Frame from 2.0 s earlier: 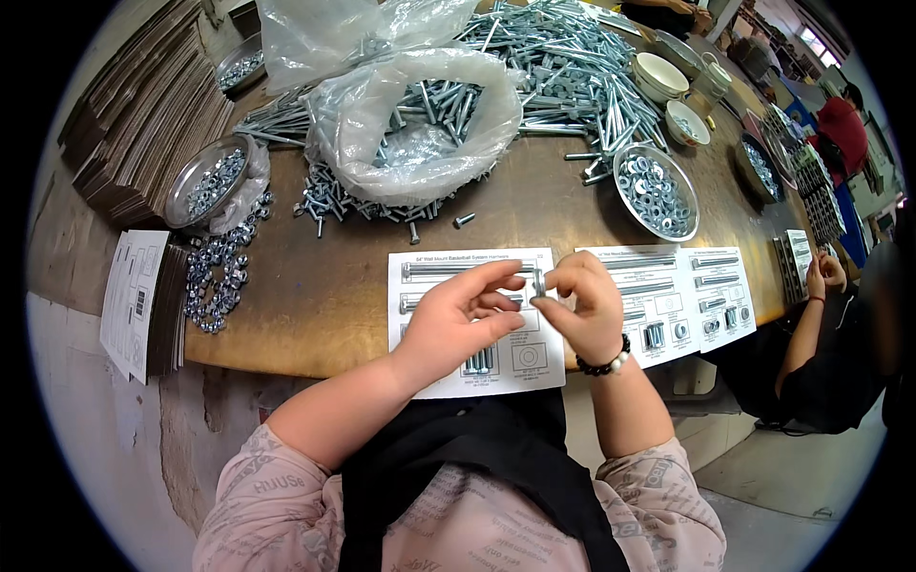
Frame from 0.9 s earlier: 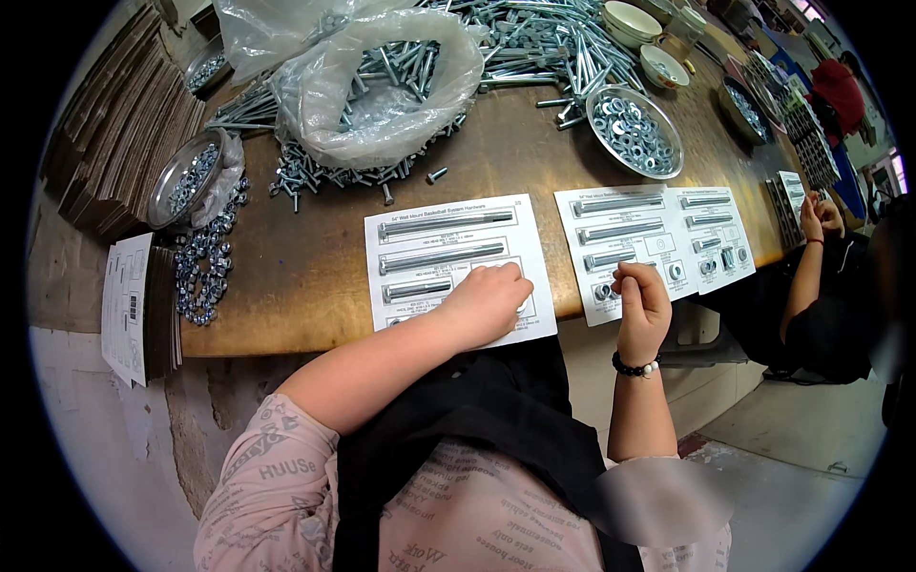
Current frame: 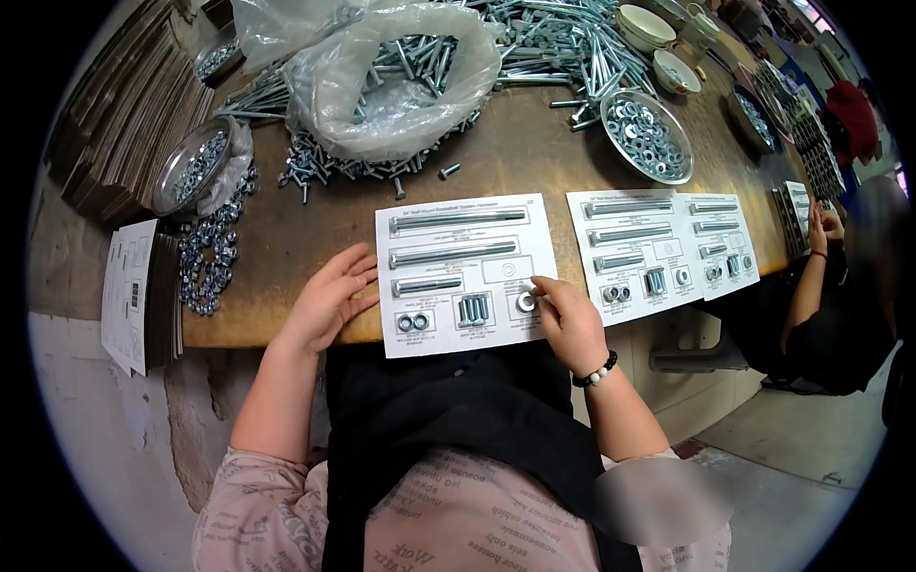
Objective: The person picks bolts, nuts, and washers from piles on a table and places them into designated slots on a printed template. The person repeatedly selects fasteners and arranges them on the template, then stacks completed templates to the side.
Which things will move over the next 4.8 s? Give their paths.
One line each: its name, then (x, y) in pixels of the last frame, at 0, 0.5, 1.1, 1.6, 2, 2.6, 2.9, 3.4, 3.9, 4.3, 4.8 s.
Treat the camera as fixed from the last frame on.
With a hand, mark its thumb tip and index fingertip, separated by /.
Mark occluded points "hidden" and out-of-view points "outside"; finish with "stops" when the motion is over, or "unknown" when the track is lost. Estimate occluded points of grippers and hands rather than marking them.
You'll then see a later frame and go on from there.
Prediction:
printed template sheet: (467, 273) (498, 269) (524, 261) (588, 255) (617, 252) (624, 254) (631, 259) (636, 251) stops
printed template sheet: (129, 295) (129, 295) (129, 295) (129, 295) (129, 295) (129, 295) (129, 295) (123, 291) (152, 224) (111, 297) (124, 288)
small stack of steel washers: (525, 302) (557, 295) (587, 288) (646, 280) (669, 275) (678, 274) stops
left hand: (362, 277)/(366, 249) (392, 272)/(398, 244) (433, 268)/(439, 236) (520, 265)/(522, 231) (566, 264)/(566, 231) (577, 259)/(572, 232) (528, 264)/(524, 225) (183, 278)/(143, 257) (156, 300)/(149, 271) (120, 325)/(114, 306) (156, 319)/(130, 298)
right hand: (546, 301)/(540, 280) (566, 303)/(561, 278) (595, 292)/(592, 271) (657, 283)/(656, 262) (678, 276)/(677, 258) (687, 278)/(686, 259) (692, 277)/(696, 254) (614, 248)/(607, 226) (611, 246)/(604, 224) (610, 252)/(604, 232) (607, 255)/(600, 237)

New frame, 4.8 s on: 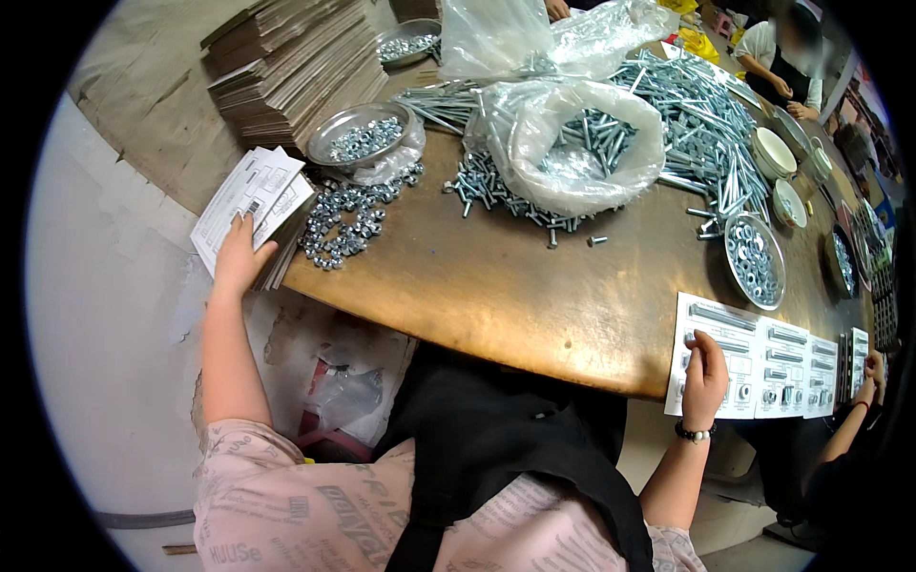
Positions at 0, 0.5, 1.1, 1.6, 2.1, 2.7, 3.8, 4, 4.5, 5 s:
printed template sheet: (246, 203) (250, 204) (237, 153) (588, 332) (597, 329) stops
bunch of short bolts: hidden hidden hidden hidden hidden (559, 233) (609, 345) (590, 354) (595, 361) (601, 366)
left hand: (265, 246)/(247, 215) (259, 253)/(255, 219) (224, 214)/(228, 179) (568, 387)/(592, 359) (559, 274)/(558, 252) (538, 243)/(542, 231) (579, 368)/(594, 363) (567, 352)/(585, 341) (583, 380)/(598, 344) (596, 383)/(612, 351)
right hand: (695, 353)/(695, 336) (686, 350)/(686, 333) (689, 348)/(689, 330) (718, 353)/(720, 335) (640, 292)/(641, 276) (578, 238)/(581, 235) (629, 359)/(618, 346) (597, 370)/(593, 355) (611, 359)/(612, 349) (614, 360)/(615, 353)

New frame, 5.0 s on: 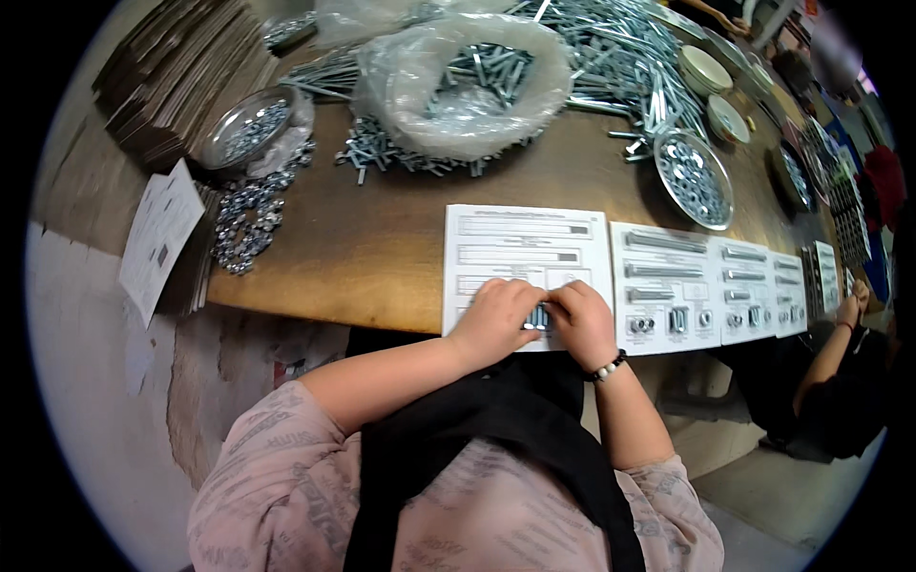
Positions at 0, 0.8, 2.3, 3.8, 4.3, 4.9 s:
steel hex nut: hidden hidden (347, 266) (469, 319) stops
steel hex nut: hidden hidden (377, 267) (485, 318) stops
handful of hex nuts: hidden (253, 235) (345, 226) stops
left hand: (537, 335)/(547, 299) (273, 236)/(243, 226) (355, 274)/(348, 259) (463, 314)/(461, 288) (344, 113)/(341, 102) (334, 98)/(334, 99)
right hand: (553, 307)/(551, 300) (555, 283)/(550, 268) (384, 273)/(392, 260) (514, 266)/(513, 245) (515, 96)/(519, 101) (538, 81)/(546, 72)

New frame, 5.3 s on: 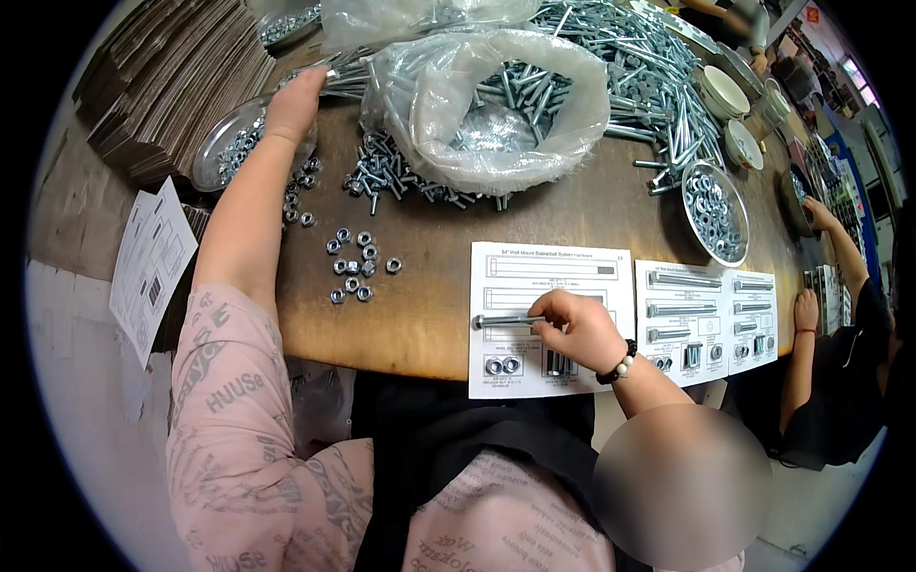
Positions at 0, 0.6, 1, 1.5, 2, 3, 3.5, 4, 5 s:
extra-long hex bolt: (332, 73) (441, 147) (555, 263) stops
long hex bolt: hidden hidden hidden hidden hidden (665, 157) (570, 314) (574, 320) (600, 329)
left hand: (316, 84)/(323, 71) (439, 159)/(456, 117) (564, 266)/(581, 257) (569, 272)/(581, 262) (500, 257)/(511, 239) (443, 291)/(451, 270) (478, 303)/(481, 285) (478, 299)/(480, 284) (468, 301)/(475, 285)
right hand: (539, 327)/(536, 314) (552, 327)/(548, 313) (642, 249)/(642, 240) (648, 185)/(646, 189) (645, 184)/(647, 189) (662, 126)/(669, 118) (597, 277)/(591, 269) (604, 299)/(603, 292) (700, 217)/(708, 213)

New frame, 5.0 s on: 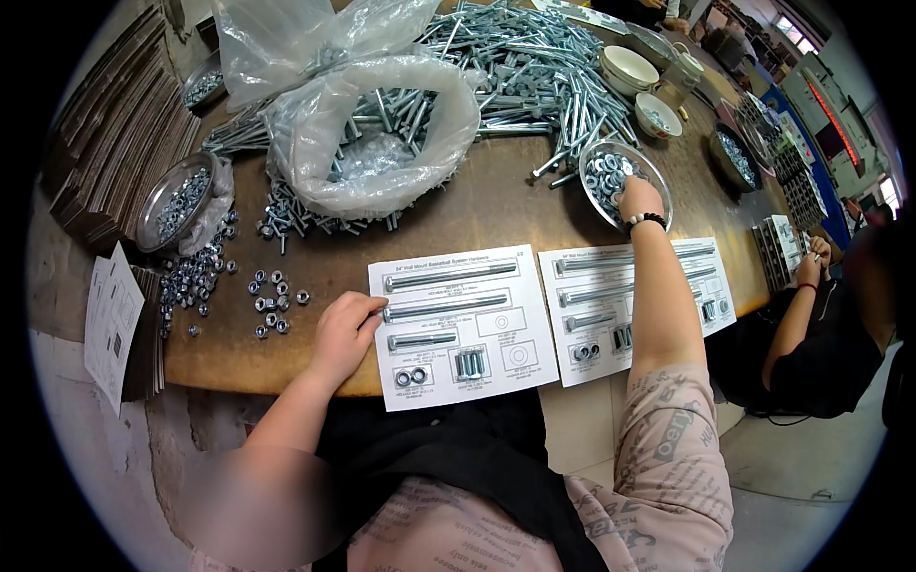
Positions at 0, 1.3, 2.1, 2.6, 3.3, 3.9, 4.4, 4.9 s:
small stack of steel washers: (618, 196) (520, 237) (430, 322) (425, 325) (434, 351) (458, 332) (493, 345) (521, 355)
a few steel washers: hidden hidden hidden hidden hidden (454, 399) (446, 434) (614, 208)
left hand: (378, 320)/(382, 304) (371, 310)/(376, 290) (424, 337)/(430, 306) (423, 334)/(428, 305) (414, 364)/(429, 337) (453, 355)/(467, 320) (506, 357)/(524, 346) (449, 354)/(462, 329)
right hand: (617, 197)/(626, 191) (531, 215)/(523, 208) (475, 285)/(421, 279) (468, 296)/(423, 285) (427, 369)/(416, 336) (451, 418)/(429, 392) (446, 452)/(420, 425) (610, 225)/(609, 196)

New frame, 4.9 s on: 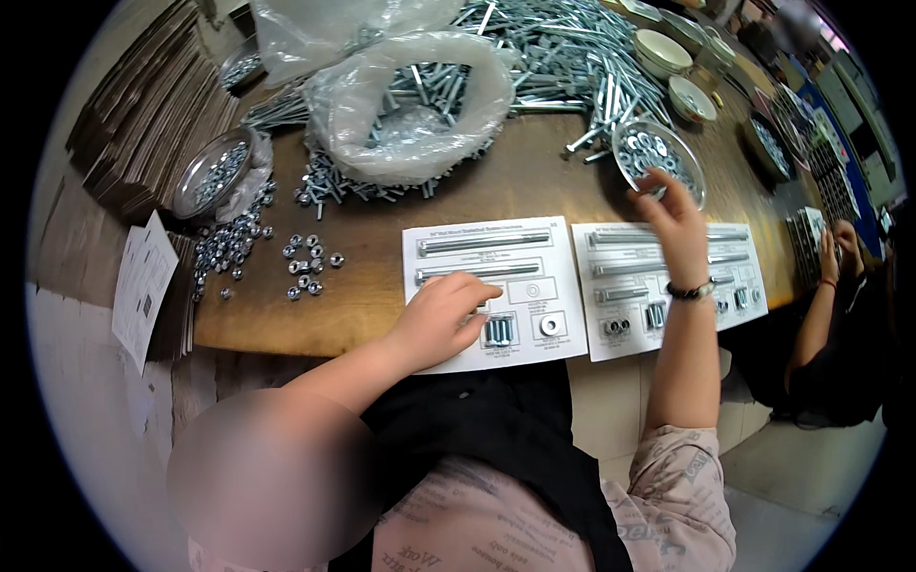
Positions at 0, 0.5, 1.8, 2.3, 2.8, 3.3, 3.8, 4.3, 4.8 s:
printed template sheet: (145, 287) (145, 287) (487, 294) stops
long hex bolt: hidden hidden hidden (583, 136) (591, 134) (449, 227) (476, 274) stops
left hand: (479, 319)/(494, 294) (280, 264)/(242, 225) (413, 293)/(388, 248) (422, 293)/(407, 260) unknown
right hand: (644, 200)/(643, 171) (609, 215)/(610, 183) (581, 285)/(588, 251) (579, 269)/(585, 247) (586, 152)/(584, 150) (469, 236)/(460, 222) (520, 236)/(515, 227) (540, 248)/(537, 235) (456, 107)/(455, 108)

